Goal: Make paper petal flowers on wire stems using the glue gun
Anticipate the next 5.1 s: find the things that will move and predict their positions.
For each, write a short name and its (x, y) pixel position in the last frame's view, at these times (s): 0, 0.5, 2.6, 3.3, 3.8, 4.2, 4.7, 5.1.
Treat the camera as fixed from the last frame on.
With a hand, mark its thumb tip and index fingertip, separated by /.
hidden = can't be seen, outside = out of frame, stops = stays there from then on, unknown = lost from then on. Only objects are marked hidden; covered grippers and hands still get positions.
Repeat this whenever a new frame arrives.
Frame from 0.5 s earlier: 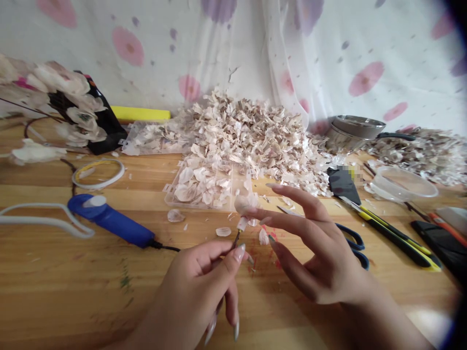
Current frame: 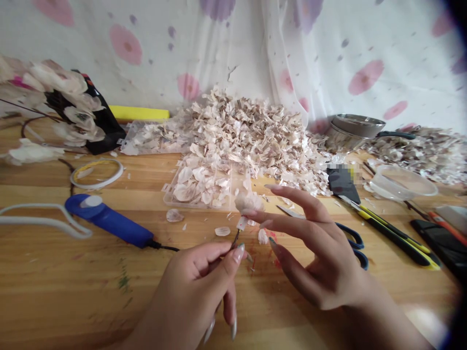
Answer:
pale petal flower with pink and yellow center on a wire stem: (247, 208) (248, 207) (275, 297) (251, 211) (250, 207) (252, 209) (254, 215) (256, 220)
left hand: (248, 246)/(246, 280) (247, 240)/(245, 259) (273, 277)/(261, 312) (249, 249)/(249, 261) (249, 250)/(250, 265) (248, 251)/(250, 264) (243, 254)/(239, 296) (242, 258)/(234, 312)
right hand: (284, 250)/(265, 225) (312, 242)/(319, 232) outside/(265, 298) (287, 218)/(284, 194) (272, 246)/(280, 230) (269, 239)/(273, 233) (272, 235)/(269, 236) (278, 227)/(277, 229)

